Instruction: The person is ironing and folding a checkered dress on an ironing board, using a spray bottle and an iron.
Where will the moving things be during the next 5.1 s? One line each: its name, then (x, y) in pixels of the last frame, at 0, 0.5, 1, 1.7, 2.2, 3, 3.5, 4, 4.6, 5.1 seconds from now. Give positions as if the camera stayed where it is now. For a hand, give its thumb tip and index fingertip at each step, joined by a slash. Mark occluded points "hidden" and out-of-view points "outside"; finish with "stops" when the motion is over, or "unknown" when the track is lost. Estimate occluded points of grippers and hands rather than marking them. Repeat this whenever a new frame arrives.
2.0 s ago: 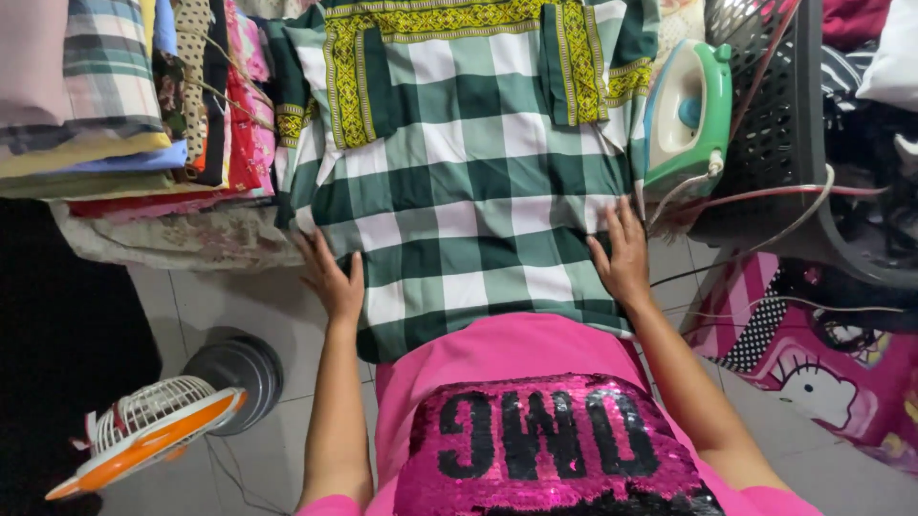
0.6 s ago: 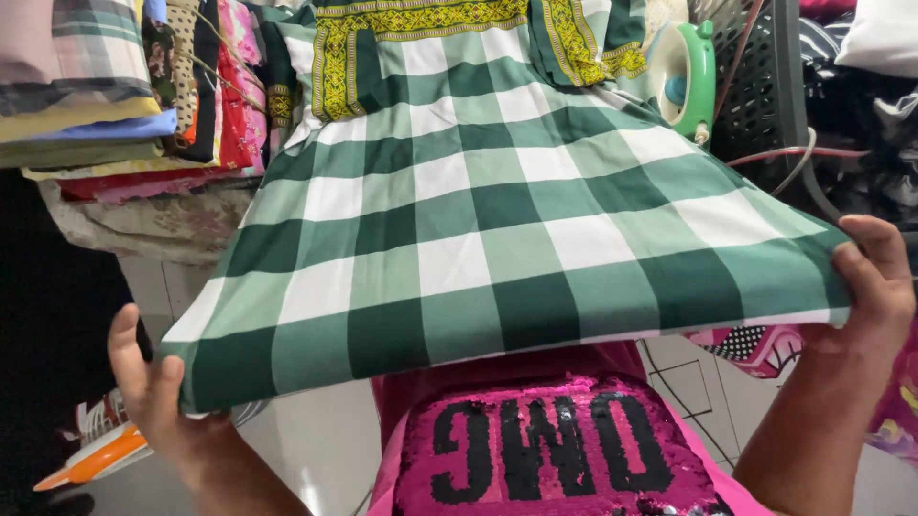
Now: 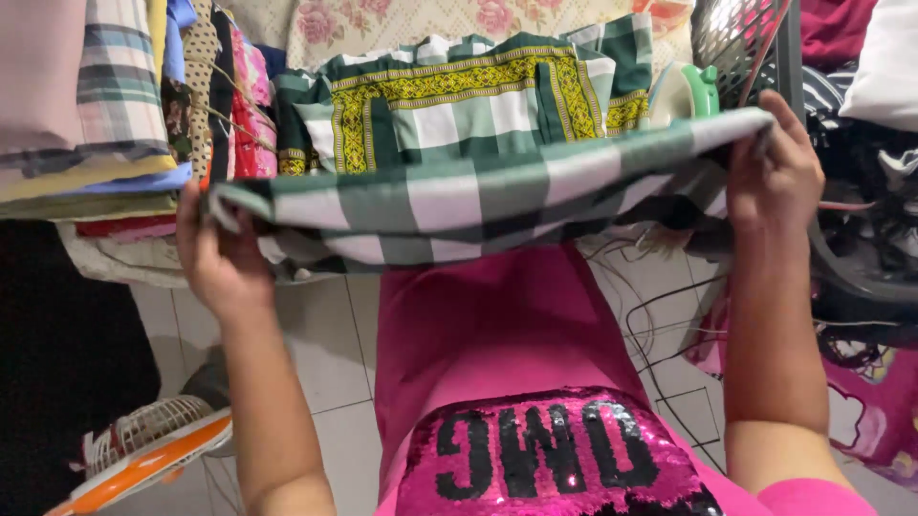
green and white checkered dress: (473, 179) (458, 145) (448, 143) stops
clear spray bottle with pink nozzle: (666, 14) (666, 14) (666, 14) (666, 14) (666, 14) outside (536, 161) (524, 230) (634, 243) outside
left hand: (214, 217)/(188, 190) (297, 112)/(260, 75) (427, 130)/(427, 91) (446, 173)/(447, 135) (364, 181)/(347, 147) (405, 176)/(392, 138) stops
right hand: (762, 126)/(771, 99) (628, 50)/(641, 36) (435, 117)/(426, 82) (454, 178)/(451, 142) (538, 155)/(559, 128) outside (504, 94)/(509, 110) (477, 171)/(492, 185) (617, 170)/(653, 154) outside

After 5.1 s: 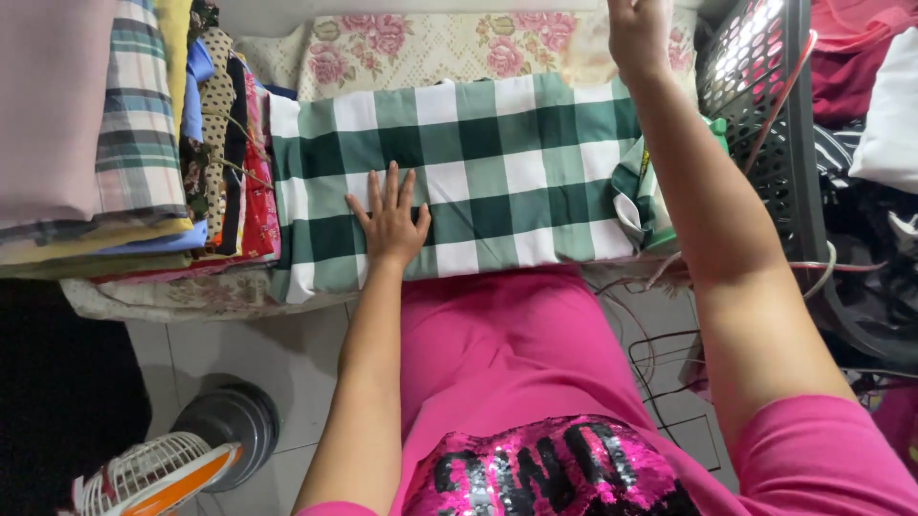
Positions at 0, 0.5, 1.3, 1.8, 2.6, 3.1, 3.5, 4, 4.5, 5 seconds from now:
green and white checkered dress: (459, 179) (459, 179) (457, 177) (470, 162) (482, 170) stops
clear spray bottle with pink nozzle: (602, 40) (585, 38) (564, 35) stops
green and white iron: (674, 201) (674, 201) (674, 201) (674, 201) (674, 201) (686, 188) (687, 267) (417, 210) (361, 179) (369, 216)
left hand: (424, 207)/(412, 170) (426, 214)/(414, 176) (338, 136)/(332, 87) (375, 106)/(358, 65) (371, 213)/(346, 179) (381, 223)/(365, 192) (381, 226)/(364, 195) (369, 231)/(344, 196) (362, 233)/(311, 197) (341, 236)/(283, 217)

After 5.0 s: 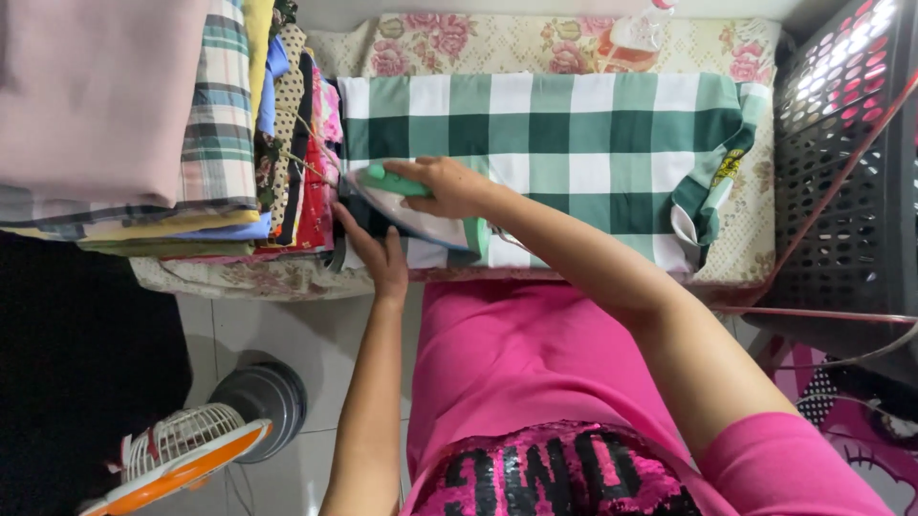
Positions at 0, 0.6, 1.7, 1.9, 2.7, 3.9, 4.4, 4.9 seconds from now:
green and white checkered dress: (542, 169) (542, 169) (542, 169) (542, 169) (542, 169) (513, 173) (485, 172) (484, 162)
green and white iron: (419, 208) (471, 242) (682, 159) (598, 164) (602, 240) (847, 289) (742, 255) (727, 167)
left hand: (389, 225)/(337, 203) (395, 203)/(359, 169) (446, 193)/(438, 152) (502, 201)/(502, 165) (518, 221)/(516, 183) (707, 242)/(720, 212) (509, 222)/(511, 221) (496, 207)/(460, 179)
right hand: (403, 197)/(385, 155) (468, 241)/(454, 195) (691, 133)/(722, 105) (612, 148)/(633, 108) (618, 242)/(632, 193) (894, 327)/outside (769, 260)/(820, 214) (732, 155)/(772, 112)

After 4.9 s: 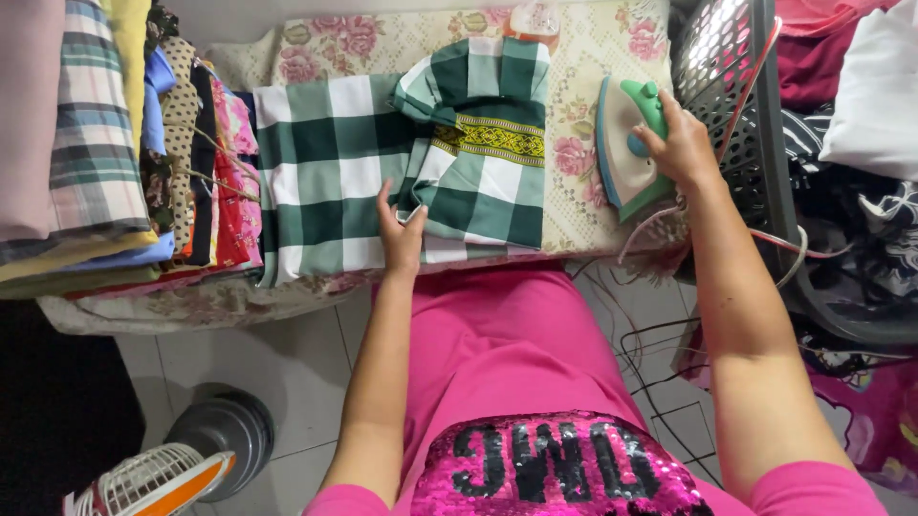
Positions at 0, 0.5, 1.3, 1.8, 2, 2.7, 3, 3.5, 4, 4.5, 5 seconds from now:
green and white checkered dress: (404, 169) (402, 177) (402, 176) (406, 181) (426, 190) (432, 188) (432, 190) (422, 172) stops
left hand: (425, 211)/(386, 189) (424, 243)/(421, 209) (385, 130)/(390, 98) (443, 223)/(435, 184) (454, 230)/(453, 189) (456, 141)/(470, 111) (364, 118)/(371, 98) (402, 153)/(404, 111) (461, 255)/(470, 241) (472, 216)/(472, 198) (494, 219)/(482, 175)
right hand: (633, 134)/(661, 91) (529, 246)/(520, 228) (537, 231)/(529, 215) (537, 212)/(536, 182) (560, 233)/(554, 210) (561, 120)/(557, 100) (558, 122)/(552, 97) (481, 128)/(473, 95) (547, 243)/(541, 215) (530, 205)/(530, 185) (524, 14)/outside

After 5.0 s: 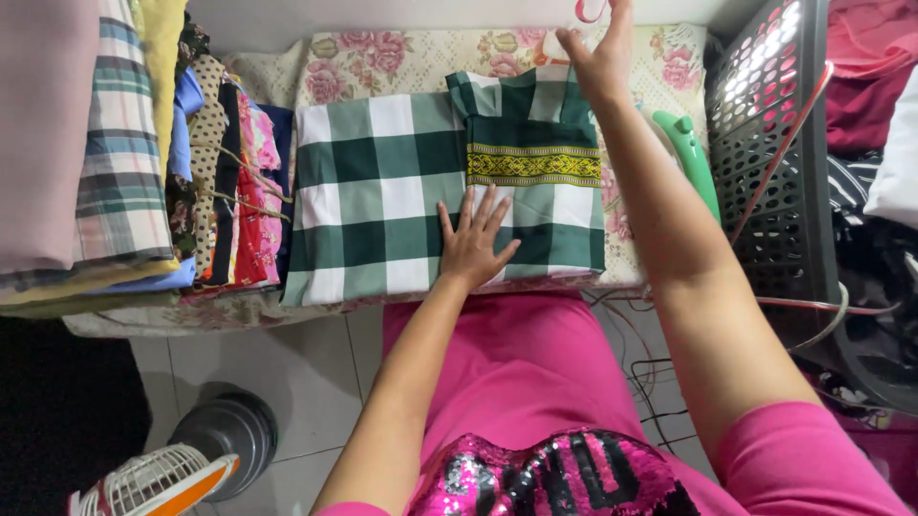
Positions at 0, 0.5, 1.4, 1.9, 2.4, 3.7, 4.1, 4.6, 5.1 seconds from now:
clear spray bottle with pink nozzle: (565, 40) (529, 74) (453, 144) (473, 47) (477, 55) stops
green and white iron: (683, 161) (683, 161) (683, 161) (683, 161) (683, 161) (683, 161) (664, 185) (589, 159) (600, 146)
left hand: (518, 244)/(509, 199) (517, 243)/(508, 200) (514, 244)/(502, 201) (517, 247)/(507, 204) (514, 250)/(505, 208) (481, 259)/(472, 242) (487, 272)/(462, 218) (486, 286)/(483, 235) (486, 286)/(482, 235)

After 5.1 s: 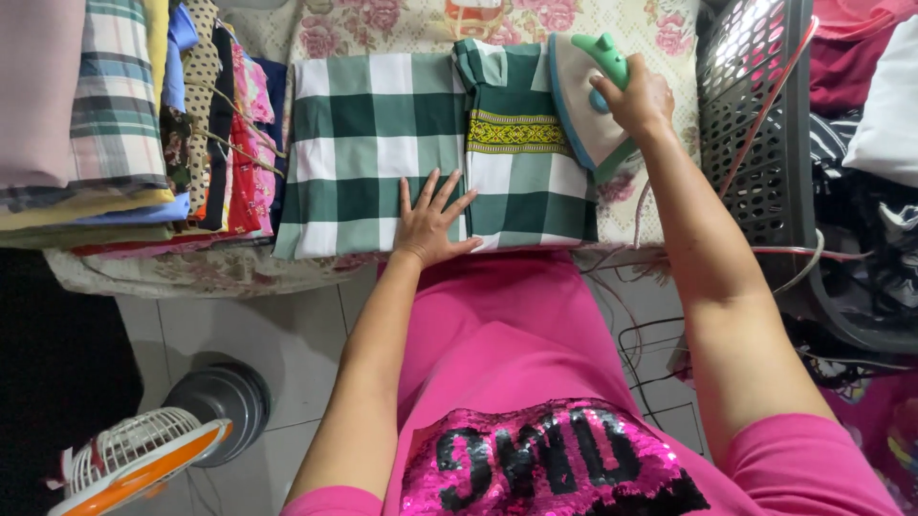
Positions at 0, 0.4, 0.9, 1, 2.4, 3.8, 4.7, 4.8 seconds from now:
green and white checkered dress: (440, 151) (440, 151) (440, 151) (440, 151) (440, 151) (440, 151) (478, 148) (495, 151)
green and white iron: (594, 105) (508, 104) (561, 166) (547, 181) (567, 231) (662, 173) (671, 177) (671, 177)
left hand: (479, 244)/(476, 193) (477, 246)/(475, 194) (475, 246)/(475, 195) (475, 247)/(471, 189) (473, 227)/(476, 191) (387, 269)/(334, 259) (409, 188)/(399, 172) (479, 214)/(499, 173)
right hand: (591, 84)/(620, 80) (508, 86)/(533, 71) (567, 159)/(586, 135) (554, 176)/(570, 149) (575, 235)/(590, 207) (641, 167)/(675, 126) (516, 230)/(526, 198) (518, 232)/(527, 200)

